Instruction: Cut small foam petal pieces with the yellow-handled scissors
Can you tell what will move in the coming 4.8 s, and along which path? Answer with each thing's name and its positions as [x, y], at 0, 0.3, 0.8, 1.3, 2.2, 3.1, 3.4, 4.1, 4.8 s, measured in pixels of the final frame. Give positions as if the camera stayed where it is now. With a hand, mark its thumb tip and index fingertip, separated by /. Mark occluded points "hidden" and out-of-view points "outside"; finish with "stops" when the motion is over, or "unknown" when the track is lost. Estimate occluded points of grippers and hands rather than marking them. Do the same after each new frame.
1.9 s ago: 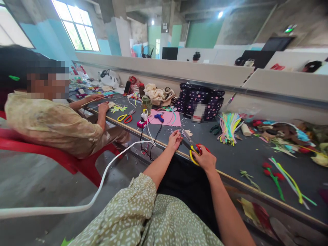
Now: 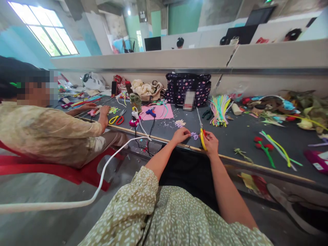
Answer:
yellow and red handled scissors: [202, 133] [201, 133] [200, 133] [192, 137] [189, 140] stops
small lilac petal piece: hidden hidden [183, 125] [176, 125] stops
left hand: [191, 135]/[190, 135] [194, 138]/[191, 136] [186, 128]/[184, 129] [174, 123]/[173, 122] [175, 123]/[174, 124] stops
right hand: [201, 135]/[203, 132] [201, 135]/[202, 132] [199, 136]/[201, 132] [192, 141]/[195, 136] [189, 143]/[193, 136] stops

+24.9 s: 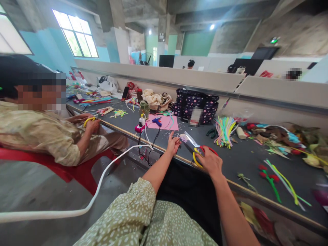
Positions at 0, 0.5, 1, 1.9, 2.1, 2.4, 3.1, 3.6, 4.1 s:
yellow and red handled scissors: [197, 150] [211, 152] [208, 152] [207, 152] [208, 152] [208, 151] [193, 157] stops
small lilac petal piece: [180, 139] [182, 140] [186, 140] [195, 148] [197, 149] [197, 149] hidden hidden hidden
left hand: [180, 138]/[175, 132] [183, 137]/[179, 137] [185, 139]/[185, 140] [195, 148]/[195, 149] [194, 147]/[195, 148] [190, 140]/[190, 141] [183, 137]/[182, 135] stops
right hand: [197, 153]/[203, 148] [210, 155]/[212, 152] [208, 155]/[211, 151] [207, 155]/[210, 152] [207, 155]/[211, 152] [207, 155]/[211, 152] [193, 160]/[198, 153] stops

